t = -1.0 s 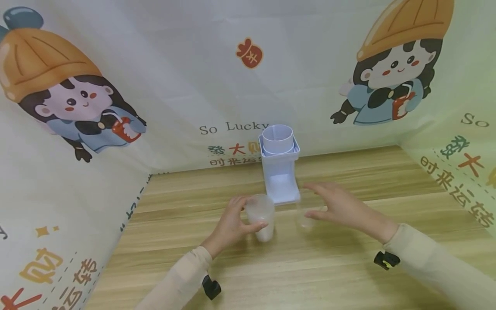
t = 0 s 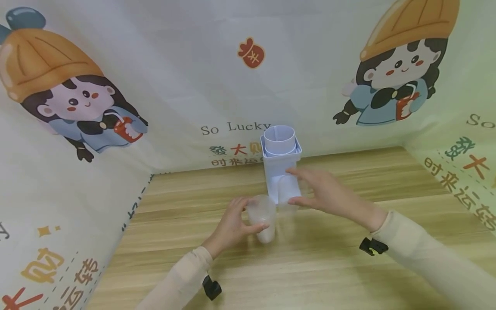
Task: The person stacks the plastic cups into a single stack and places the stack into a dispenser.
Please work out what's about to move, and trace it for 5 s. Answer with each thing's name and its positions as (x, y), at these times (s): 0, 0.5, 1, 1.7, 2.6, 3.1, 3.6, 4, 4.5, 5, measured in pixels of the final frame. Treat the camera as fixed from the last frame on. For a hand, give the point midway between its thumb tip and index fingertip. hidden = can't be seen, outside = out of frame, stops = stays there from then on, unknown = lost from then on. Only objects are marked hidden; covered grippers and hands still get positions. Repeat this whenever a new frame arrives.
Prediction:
clear plastic cup: (287, 195) (280, 176) (261, 188) (261, 209) hidden hidden hidden hidden hidden hidden
stack of translucent plastic cups: (263, 219) (263, 219) (263, 219) (263, 219) (263, 219) (262, 218) (261, 216) (266, 198) (273, 169) (280, 136)
left hand: (256, 208) (256, 209) (256, 209) (257, 209) (256, 208) (251, 210) (250, 209) (254, 192) (260, 163) (267, 130)
right hand: (280, 184) (271, 168) (252, 177) (250, 194) (250, 203) (255, 201) (257, 199) (263, 182) (271, 152) (277, 119)

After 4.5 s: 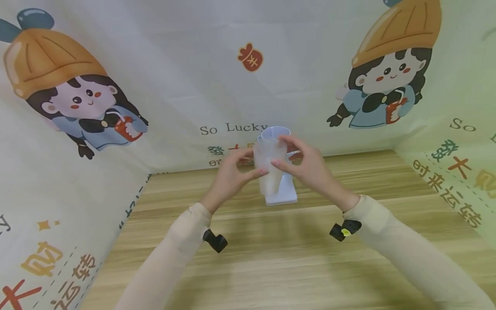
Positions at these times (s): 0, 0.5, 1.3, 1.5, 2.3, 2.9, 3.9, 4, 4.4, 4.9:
stack of translucent plastic cups: (270, 167) (277, 136) (274, 108) (275, 105) (276, 118) (275, 127) (275, 135) stops
left hand: (258, 161) (264, 130) (260, 102) (264, 101) (265, 116) (264, 125) (262, 136) stops
right hand: (268, 150) (273, 119) (270, 92) (273, 89) (272, 104) (271, 115) (270, 125) (270, 126) stops

